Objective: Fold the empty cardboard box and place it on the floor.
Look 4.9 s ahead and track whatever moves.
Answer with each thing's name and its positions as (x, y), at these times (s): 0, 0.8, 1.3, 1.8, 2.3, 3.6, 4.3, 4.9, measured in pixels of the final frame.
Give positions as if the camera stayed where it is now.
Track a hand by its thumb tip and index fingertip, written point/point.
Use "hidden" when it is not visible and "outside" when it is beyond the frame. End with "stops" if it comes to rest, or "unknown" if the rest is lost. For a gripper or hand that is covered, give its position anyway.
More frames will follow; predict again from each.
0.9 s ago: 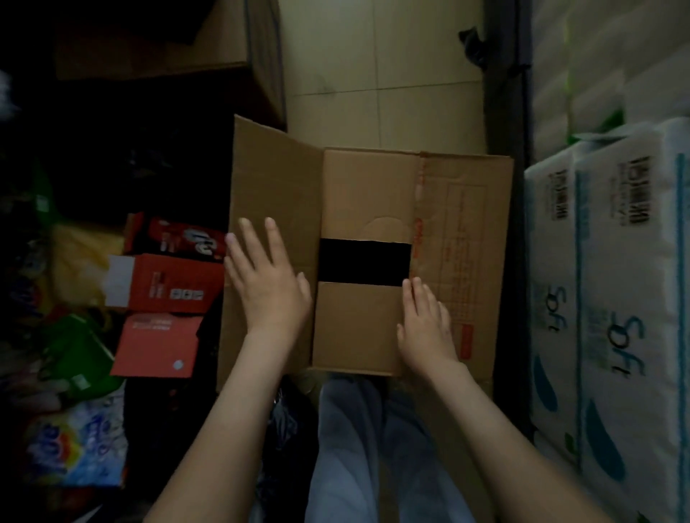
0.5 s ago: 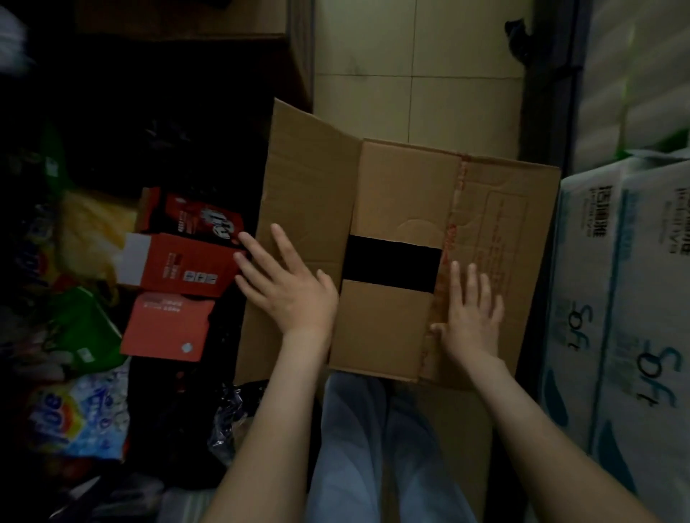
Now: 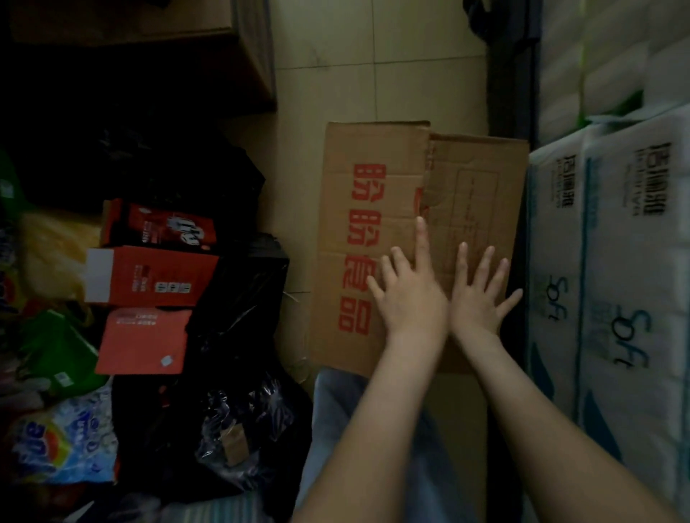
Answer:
brown cardboard box with red lettering: (417, 250) (408, 229) hidden hidden hidden outside outside outside
left hand: (437, 274)/(415, 217) (382, 268)/(325, 205) unknown
right hand: (419, 297)/(468, 243) (428, 287)/(485, 223) unknown

